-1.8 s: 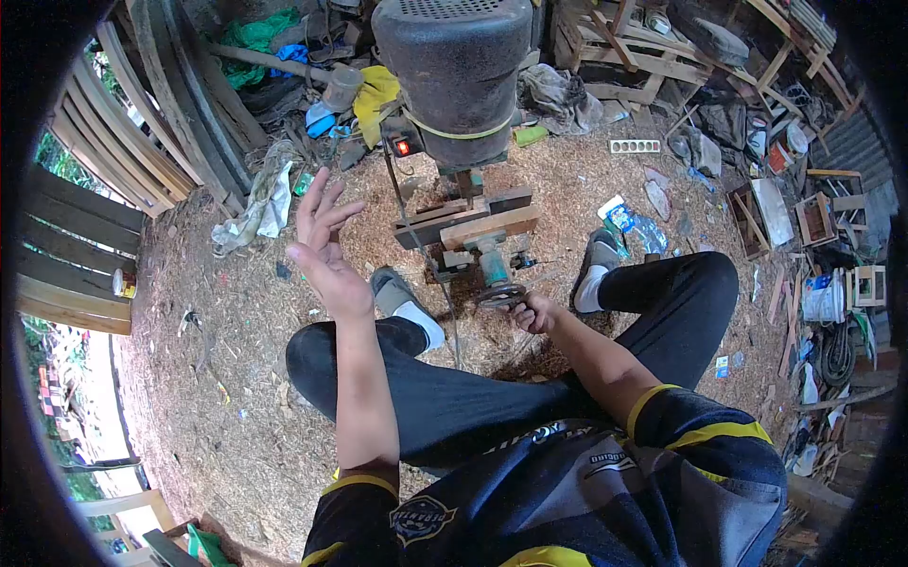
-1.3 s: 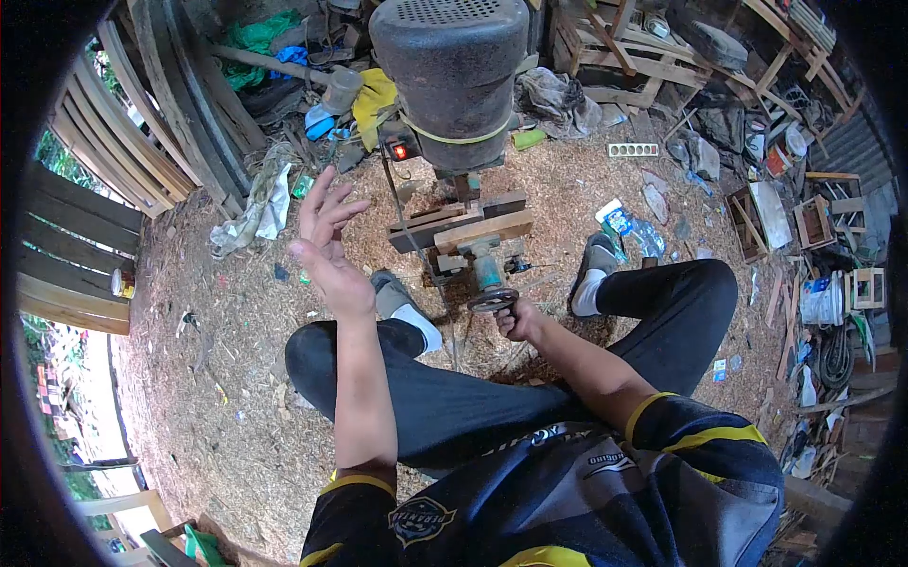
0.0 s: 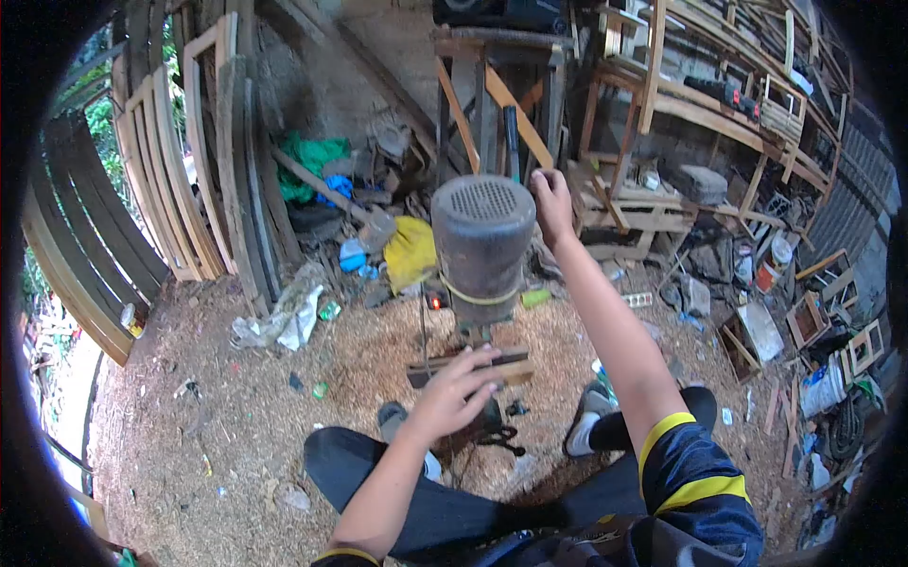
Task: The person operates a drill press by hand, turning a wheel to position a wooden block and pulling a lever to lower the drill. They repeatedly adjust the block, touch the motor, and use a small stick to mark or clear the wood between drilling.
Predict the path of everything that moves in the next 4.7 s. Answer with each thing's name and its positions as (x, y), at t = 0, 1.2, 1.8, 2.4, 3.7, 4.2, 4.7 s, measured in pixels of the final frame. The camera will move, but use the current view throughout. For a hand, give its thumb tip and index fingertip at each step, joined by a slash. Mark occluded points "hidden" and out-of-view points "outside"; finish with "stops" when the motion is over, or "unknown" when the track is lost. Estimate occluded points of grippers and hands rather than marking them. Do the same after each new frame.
green feed lever with black grip: (512, 142) (550, 202) (575, 244) (571, 289) (561, 272) (532, 221) (532, 221)
left hand: (492, 388)/(499, 374) (499, 345)/(501, 312) (496, 322)/(485, 279) (489, 344)/(491, 298) (460, 367)/(474, 354) (465, 363)/(478, 351) (455, 353)/(468, 341)
right hand: (536, 173)/(535, 174) (547, 133)/(540, 151) (578, 198)/(568, 220) (604, 316)/(592, 325) (533, 314)/(559, 278) (539, 282)/(531, 273) (504, 433)/(494, 446)

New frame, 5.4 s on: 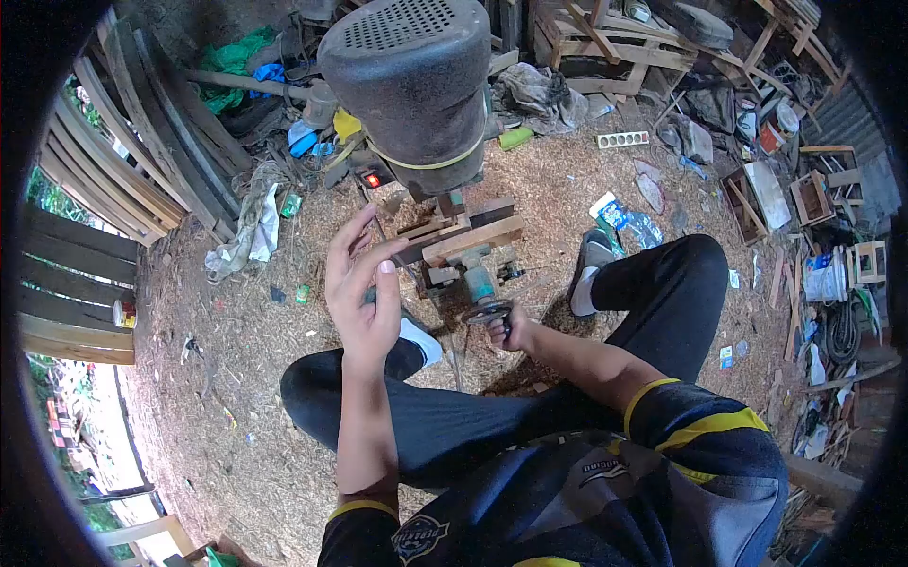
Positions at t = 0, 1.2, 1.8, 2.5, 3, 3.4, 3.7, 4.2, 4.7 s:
green feed lever with black grip: (486, 34) (486, 34) (486, 34) (511, 67) (530, 73) (572, 158) (581, 153) (547, 124) (540, 104)
left hand: (386, 258)/(399, 239) (417, 266)/(403, 229) (431, 250)/(354, 205) (460, 236)/(429, 169) (433, 204)/(405, 135) (461, 211)/(415, 137) (438, 211)/(411, 142) (303, 258)/(308, 224) (370, 250)/(383, 222)
right hand: (498, 303)/(490, 313) (525, 271)/(532, 277) outside outside outside (657, 143)/(588, 134) (649, 157)/(589, 145) (553, 173)/(582, 96) (486, 181)/(502, 127)

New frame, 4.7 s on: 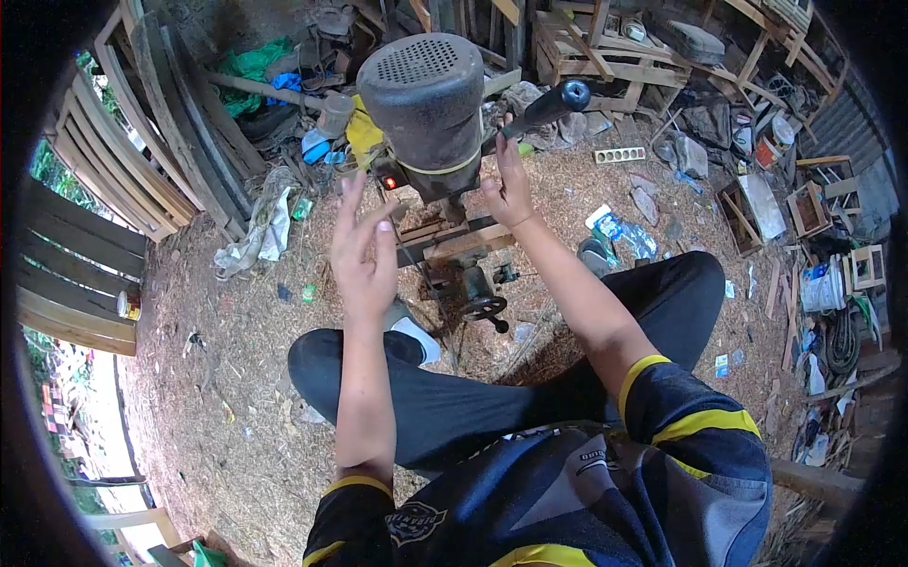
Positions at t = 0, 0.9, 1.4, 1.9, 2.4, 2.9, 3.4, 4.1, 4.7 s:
left hand: (382, 222)/(393, 201) (375, 221)/(387, 205) (370, 226)/(381, 209) (361, 237)/(371, 222) (368, 237)/(375, 225) (367, 232)/(375, 218) (384, 219)/(392, 204) (393, 220)/(406, 210) (391, 224)/(401, 218)
right hand: (483, 179)/(498, 133) (529, 202)/(523, 197) (488, 305)/(473, 317) (496, 303)/(483, 315) (480, 307)/(463, 316) (475, 311)/(473, 317) (485, 311)/(478, 321) (482, 309)/(463, 321) (490, 301)/(472, 313)

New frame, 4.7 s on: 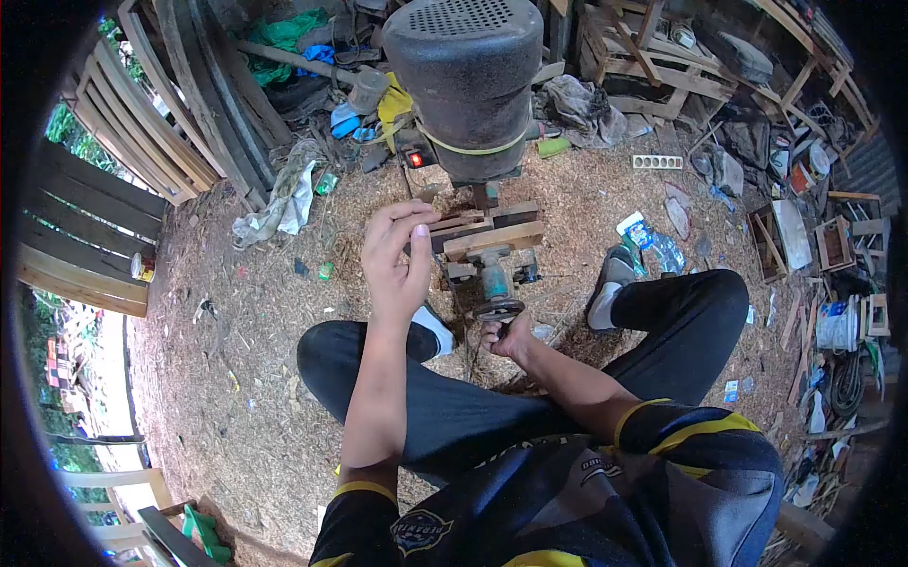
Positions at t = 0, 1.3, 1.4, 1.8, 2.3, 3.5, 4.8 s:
green feed lever with black grip: hidden (539, 88) (539, 88) (539, 88) (539, 88) (551, 35) (571, 72)
left hand: (421, 224)/(433, 218) (476, 220)/(487, 212) (479, 222)/(491, 215) (478, 230)/(490, 217) (514, 247)/(523, 231) (476, 183)/(448, 122) (499, 181)/(468, 111)
right hand: (513, 302)/(494, 313) (506, 302)/(487, 306) (506, 301)/(487, 309) (543, 238)/(537, 253) outside outside outside

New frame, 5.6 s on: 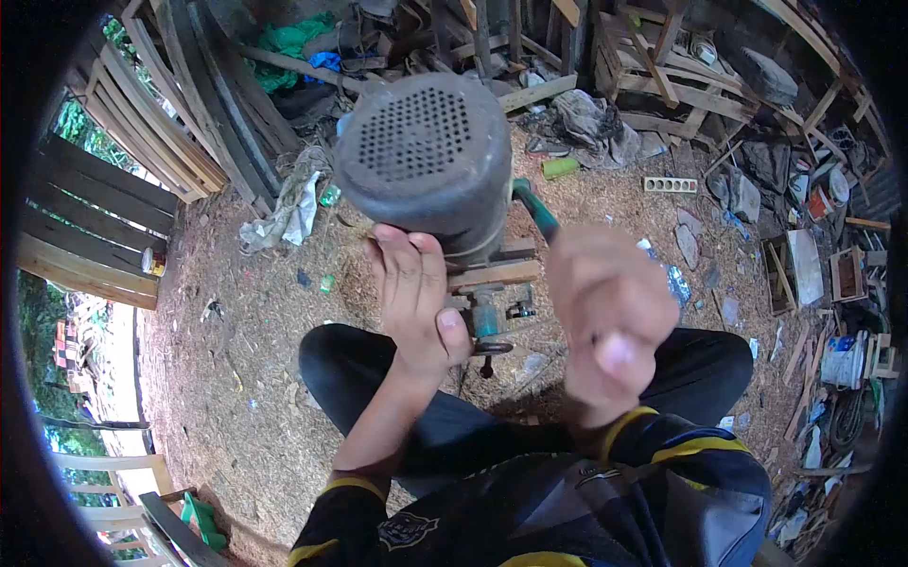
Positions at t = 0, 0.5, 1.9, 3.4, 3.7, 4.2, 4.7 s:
green feed lever with black grip: (546, 224) (552, 245) (589, 248) hidden hidden (516, 125) (516, 125)
left hand: (451, 305)/(423, 223) (410, 318)/(406, 239) (386, 306)/(394, 229) (335, 309)/(318, 243) (356, 303)/(346, 239) (369, 309)/(406, 271) (376, 324)/(409, 309)
right hand: (606, 343)/(578, 319) (624, 333)/(579, 322) (617, 304)/(584, 244) (474, 362)/(509, 345) (474, 352)/(476, 352) stops

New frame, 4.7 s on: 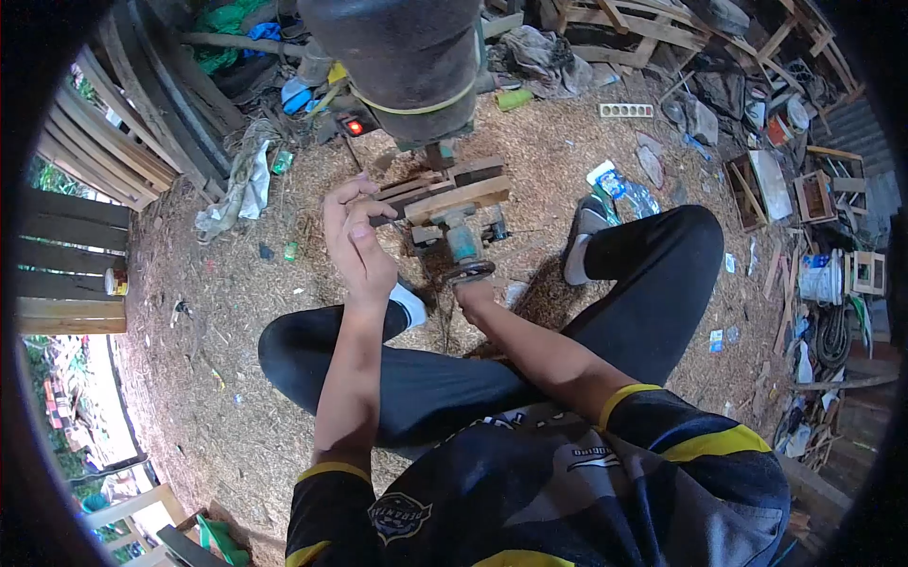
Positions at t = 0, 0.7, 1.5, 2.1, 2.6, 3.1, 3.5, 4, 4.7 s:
black handwheel with crank knob: (467, 274) (491, 264) (498, 251) (514, 244) (514, 244) (508, 252) (504, 259) (497, 259) (492, 262)
thin wooden stick: hidden hidden hidden hidden hidden (555, 193) (556, 136) (526, 149) (502, 145)
left hand: (358, 221)/(389, 214) (362, 204)/(400, 198) (492, 228)/(480, 247) (508, 266)/(495, 271) (526, 256)/(515, 254) (529, 305)/(509, 290) (535, 308)/(512, 295) (490, 284)/(490, 267) (478, 305)/(475, 268)
right hand: (456, 282)/(460, 281) (507, 278)/(517, 279) (513, 254)/(519, 252) (505, 258)/(507, 248) (527, 261)/(524, 255) (571, 195)/(574, 193) (552, 150)/(551, 146) (521, 151)/(520, 147) (495, 147)/(504, 148)

